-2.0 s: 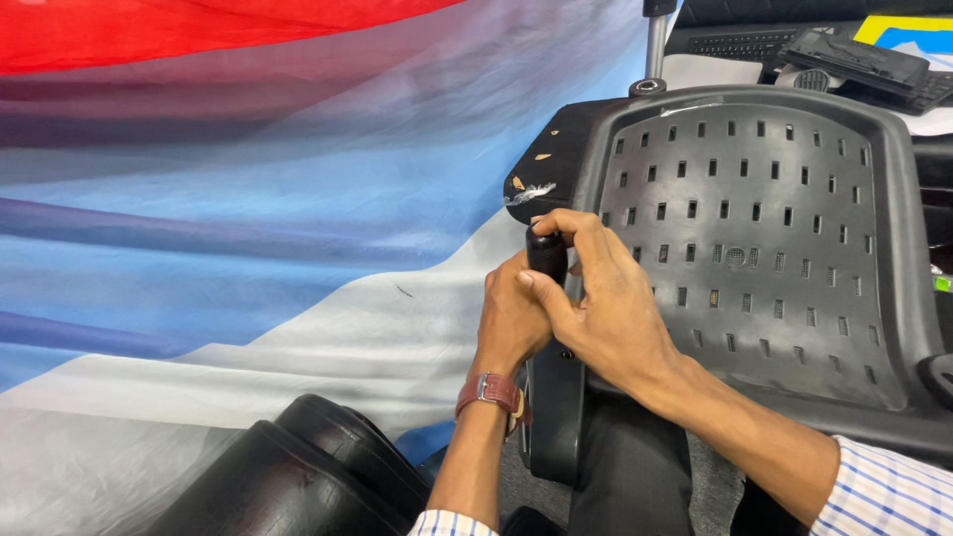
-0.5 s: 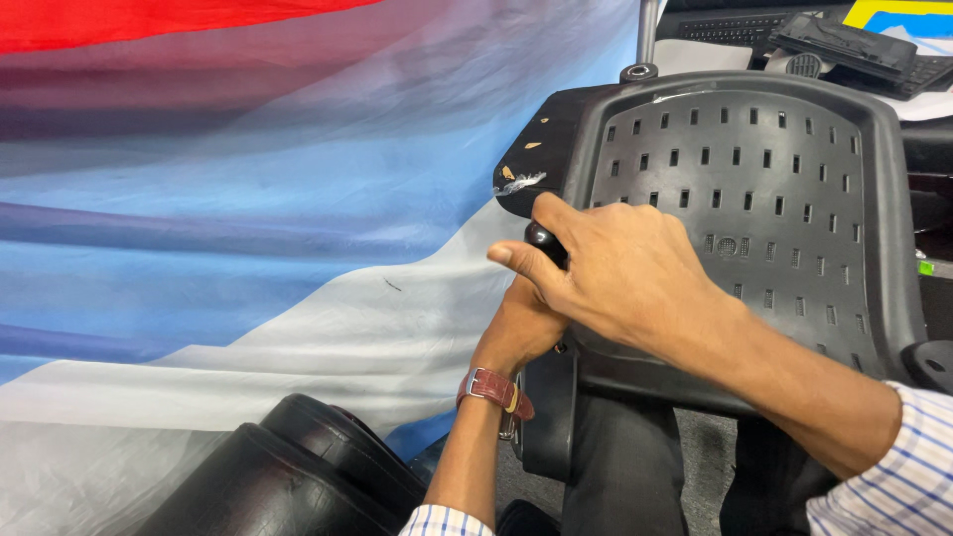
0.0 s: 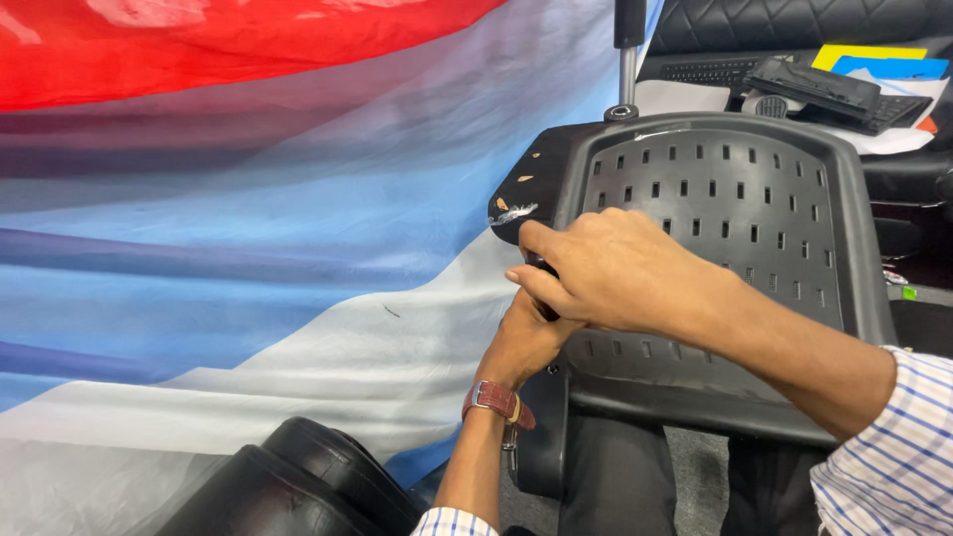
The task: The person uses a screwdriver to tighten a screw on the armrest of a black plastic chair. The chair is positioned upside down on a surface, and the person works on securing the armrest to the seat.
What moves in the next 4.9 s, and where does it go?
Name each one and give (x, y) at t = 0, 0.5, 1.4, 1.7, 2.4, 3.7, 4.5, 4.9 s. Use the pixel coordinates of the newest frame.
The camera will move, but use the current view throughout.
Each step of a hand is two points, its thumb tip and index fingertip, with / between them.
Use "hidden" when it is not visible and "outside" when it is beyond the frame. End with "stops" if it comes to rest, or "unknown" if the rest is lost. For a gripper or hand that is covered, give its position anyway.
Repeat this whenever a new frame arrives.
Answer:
black-handled screwdriver: (545, 295) (559, 289) (549, 277) (565, 282) (544, 279) (546, 282) stops
left hand: (590, 311)/(584, 292) (610, 308)/(608, 302) (602, 291)/(603, 297) (611, 301)/(610, 303) (568, 347)/(577, 334) (568, 350)/(554, 334) (581, 360)/(557, 349) (558, 345)/(569, 330)
right hand: (533, 278)/(563, 261) (521, 296)/(539, 270) (538, 289)/(521, 263) (542, 266)/(562, 239) (525, 280)/(508, 228) (507, 272)/(513, 221) (491, 259)/(531, 228) (525, 246)/(517, 216)

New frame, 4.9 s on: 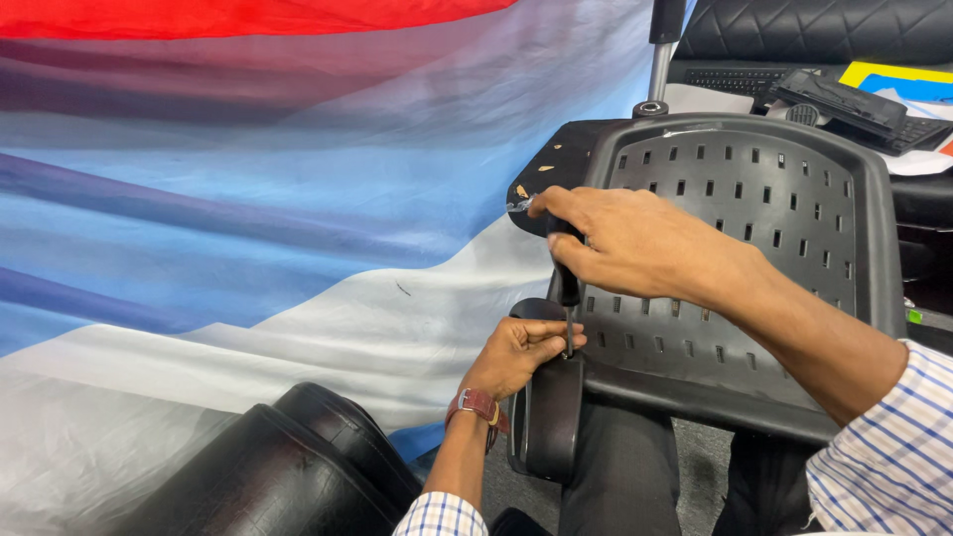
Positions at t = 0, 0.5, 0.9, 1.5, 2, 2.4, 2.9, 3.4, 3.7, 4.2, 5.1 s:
right hand: (550, 238)/(541, 209) (548, 221)/(584, 219) (561, 244)/(575, 231) (557, 262)/(554, 228) (547, 264)/(559, 219) (544, 262)/(554, 222) (538, 267)/(550, 210) (544, 246)/(547, 194) (552, 246)/(553, 182) (538, 258)/(543, 215) (548, 258)/(552, 197)

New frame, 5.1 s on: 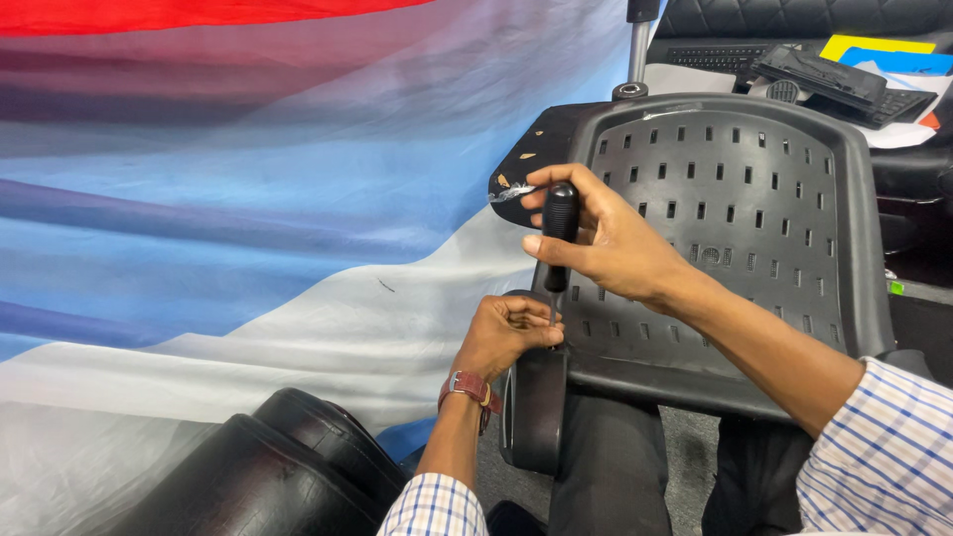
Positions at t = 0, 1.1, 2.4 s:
black-handled screwdriver: (558, 258) (540, 260) (539, 263)
right hand: (525, 246)/(528, 180) (517, 255)/(510, 186) (509, 256)/(508, 168)

